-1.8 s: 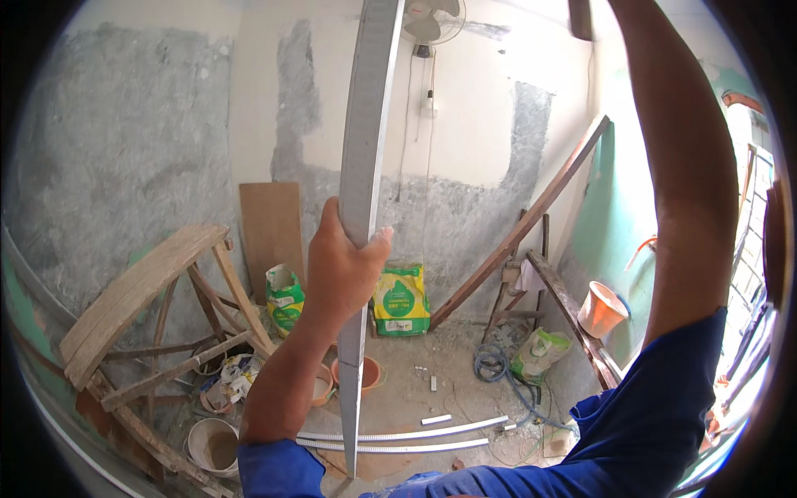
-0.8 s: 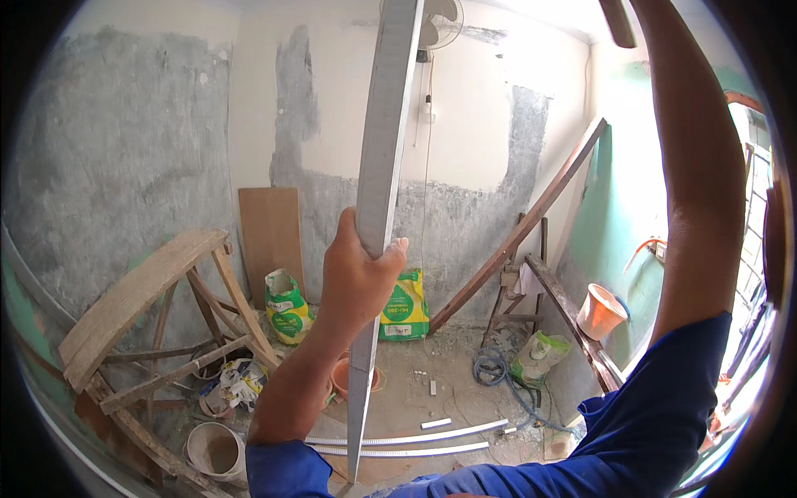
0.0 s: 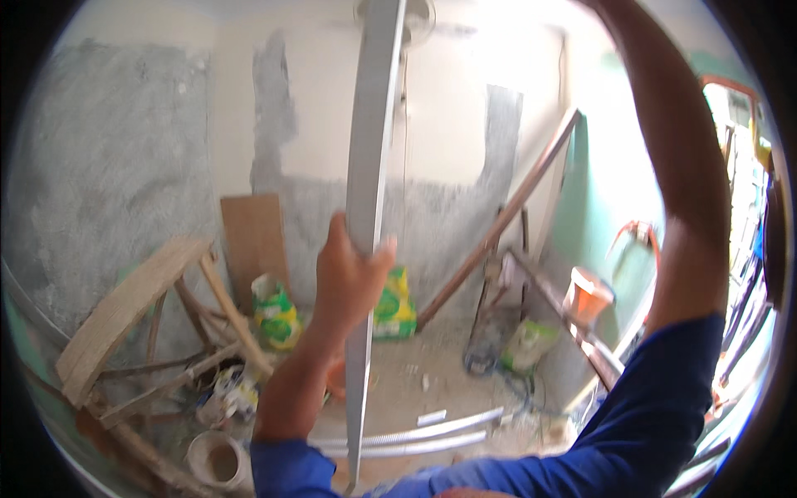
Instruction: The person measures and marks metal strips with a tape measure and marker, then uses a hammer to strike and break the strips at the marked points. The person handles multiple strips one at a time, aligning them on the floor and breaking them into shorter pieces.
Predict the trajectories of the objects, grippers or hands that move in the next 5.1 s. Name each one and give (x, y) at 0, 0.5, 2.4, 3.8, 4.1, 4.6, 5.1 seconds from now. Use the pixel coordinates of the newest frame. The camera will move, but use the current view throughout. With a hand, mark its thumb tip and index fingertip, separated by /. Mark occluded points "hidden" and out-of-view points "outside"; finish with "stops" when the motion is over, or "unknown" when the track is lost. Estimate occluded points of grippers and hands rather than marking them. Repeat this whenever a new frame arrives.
long silver metal channel strip: (366, 209) (355, 195) (332, 325) (283, 315) (269, 345) (242, 259) (275, 252)
hatchet-style hammer with wooden handle: hidden hidden (590, 186) (465, 307) (487, 295) (506, 95) (515, 54)
left hand: (383, 246)/(361, 227) (387, 246)/(365, 229) (348, 229)/(333, 211) (305, 188)/(292, 212) (291, 226)/(278, 248) (272, 284)/(266, 298) (306, 296)/(295, 306)
right hand: outside outside (559, 174)/(565, 149) (458, 343)/(462, 329) (470, 328)/(474, 314) (480, 110)/(490, 93) outside

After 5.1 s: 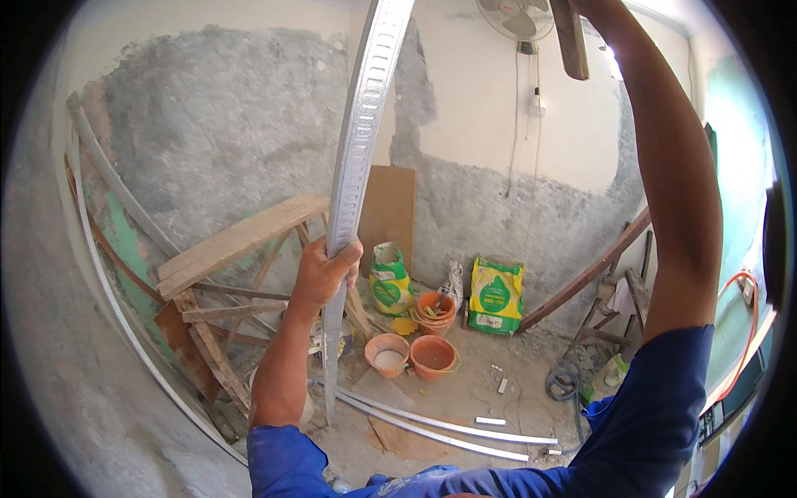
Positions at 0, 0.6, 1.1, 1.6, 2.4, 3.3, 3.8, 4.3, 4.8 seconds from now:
long silver metal channel strip: (346, 205) (351, 216) (352, 223) (297, 239) (282, 212) (310, 211) (320, 222) (288, 215) (263, 242)
hatchet-style hammer with wooden handle: (568, 31) (526, 30) (614, 117) (662, 196) (550, 142) (559, 25) (586, 39) (627, 153) (519, 392)
left hand: (360, 243)/(357, 253) (362, 249)/(358, 257) (366, 261)/(362, 268) (318, 254)/(321, 257) (309, 238)/(291, 237) (330, 238)/(315, 245) (342, 243)/(322, 245) (322, 238)/(298, 234) (296, 256)/(278, 255)
right hand: outside (502, 21)/(493, 15) outside (642, 175)/(645, 150) (537, 176)/(549, 145) outside outside (580, 122)/(579, 101) (509, 410)/(515, 401)

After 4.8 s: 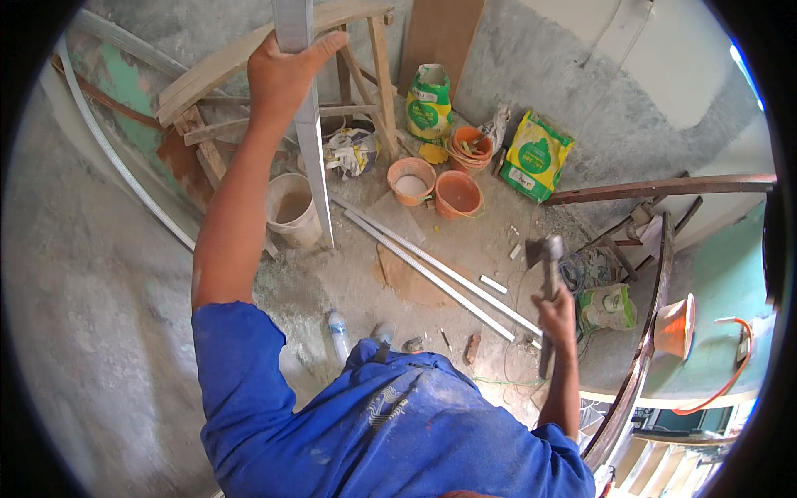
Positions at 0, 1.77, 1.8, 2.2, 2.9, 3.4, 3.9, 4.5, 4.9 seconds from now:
long silver metal channel strip: (294, 22) (435, 136) (449, 140) (501, 246) (472, 308) (460, 320) (455, 323) stops
hatchet-style hammer with wooden handle: (550, 284) (487, 382) (490, 380) (480, 414) (476, 407) (479, 377) (444, 354) stops
reddish-brown brick piece: (472, 347) (472, 347) (472, 347) (472, 347) (472, 347) (472, 347) (472, 347) (498, 367) (528, 369)
left hand: (343, 42)/(314, 42) (431, 162)/(424, 149) (442, 170)/(437, 154) (485, 262)/(491, 249) (454, 307)/(462, 302) (446, 318)/(452, 316) (440, 321)/(442, 316) stops
right hand: (535, 299)/(543, 292) (476, 379)/(481, 384) (476, 379)/(482, 384) (468, 415)/(472, 416) (467, 411)/(473, 413) (470, 378)/(474, 380) (447, 359)/(458, 355) (490, 369)/(496, 376) (520, 369)/(522, 378)

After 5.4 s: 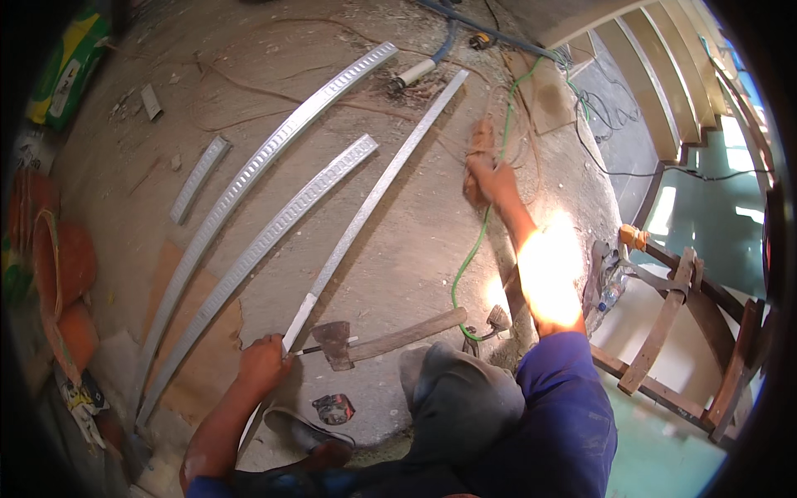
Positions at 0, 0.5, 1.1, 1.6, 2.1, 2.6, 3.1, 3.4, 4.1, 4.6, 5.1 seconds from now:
long silver metal channel strip: (303, 314) (282, 323) (291, 317) (292, 315) (291, 318) (294, 316) (291, 326) (297, 322) (283, 338) (284, 336) (291, 335)
hatchet-style hammer with wooden handle: (380, 344) (380, 344) (380, 344) (368, 356) (329, 314) (327, 320) (350, 309) (329, 329) (326, 320) (348, 298) (346, 298)
reddish-brown brick piece: (479, 156) (488, 101) (465, 100) (468, 106) stops
left hand: (292, 358)/(277, 346) (273, 375)/(260, 362) (269, 359)/(264, 356) (274, 347)/(269, 342) (279, 346)/(274, 339) (281, 345)/(277, 336) (258, 409)/(241, 393) (245, 420)/(240, 417) (248, 402)/(245, 400) (259, 397)/(250, 392) (242, 435)/(232, 431)
right hand: (469, 161)/(481, 163) (482, 78)/(483, 87) (443, 133)/(454, 130) (398, 365)/(388, 342) (339, 324)/(338, 292) (338, 327)/(338, 299) (357, 316)/(362, 293) (338, 331)/(341, 304) (329, 323)/(334, 299) (347, 306)/(353, 286) (355, 297)/(363, 278)

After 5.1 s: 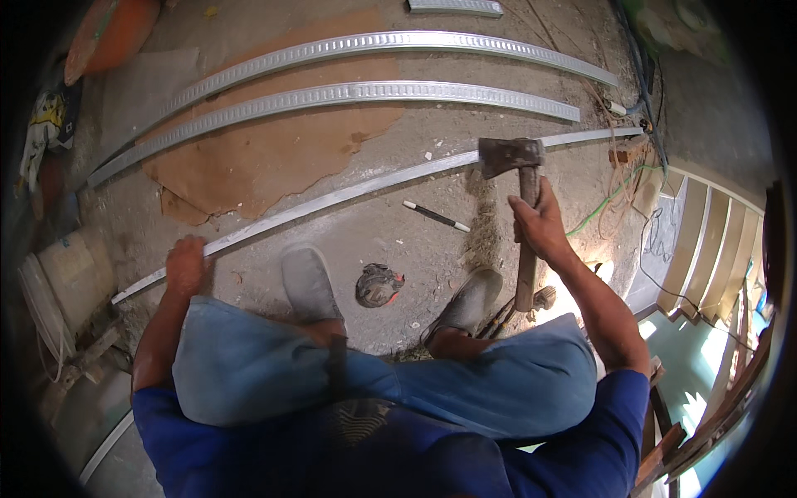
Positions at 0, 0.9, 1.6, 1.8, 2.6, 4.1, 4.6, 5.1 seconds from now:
long silver metal channel strip: (355, 190) (306, 214) (395, 191) (406, 185) (396, 178) (394, 182) (408, 175) (402, 175)
hatchet-style hammer with wooden handle: (529, 190) (352, 222) (487, 239) (544, 246) (523, 233) (513, 189) (521, 212) (505, 175)
left hand: (208, 260)/(201, 248) (194, 268)/(185, 261) (226, 264)/(217, 238) (272, 255)/(270, 220) (242, 247)/(241, 227) (233, 250)/(234, 241) (264, 245)/(262, 212) (261, 247)/(273, 212)
right hand: (512, 197)/(523, 189) (333, 238)/(343, 212) (492, 265)/(491, 241) (529, 262)/(539, 252) (524, 237)/(515, 236) (513, 203)/(512, 203) (522, 212)/(517, 209) (502, 186)/(503, 187)

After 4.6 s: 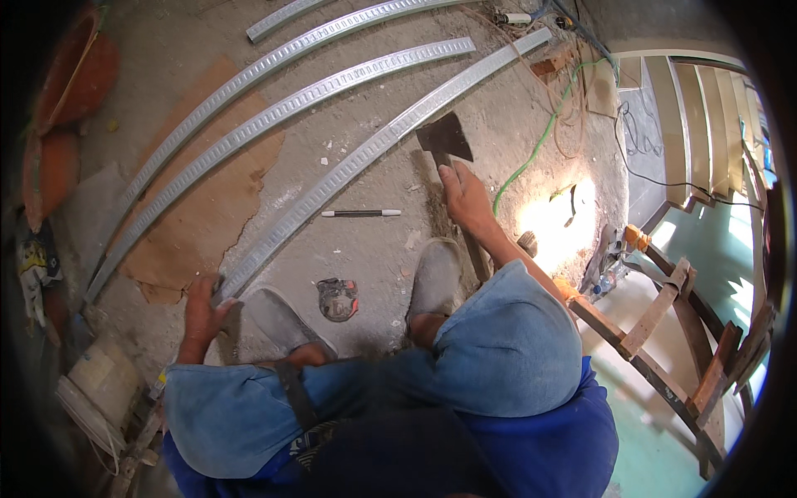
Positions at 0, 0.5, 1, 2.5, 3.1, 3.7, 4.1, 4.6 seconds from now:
long silver metal channel strip: (330, 186) (324, 188) (320, 187) (351, 164) (368, 164) (359, 240) (371, 234) (387, 226)
hatchet-style hammer with wooden handle: (447, 168) (410, 140) (437, 154) (456, 220) stops
left hand: (232, 304)/(217, 278) (231, 307)/(225, 274) (220, 304)/(222, 272) (222, 322)/(215, 295) (216, 326)/(212, 303) (219, 351)/(205, 328) (271, 332)/(264, 295) (209, 337)/(196, 325)
right hand: (443, 169)/(444, 167) (407, 154)/(415, 153) (435, 156)/(438, 167) (456, 167)/(462, 155) (532, 49)/(550, 38) (401, 234)/(382, 210) (456, 177)/(448, 167) (512, 178)/(512, 157)

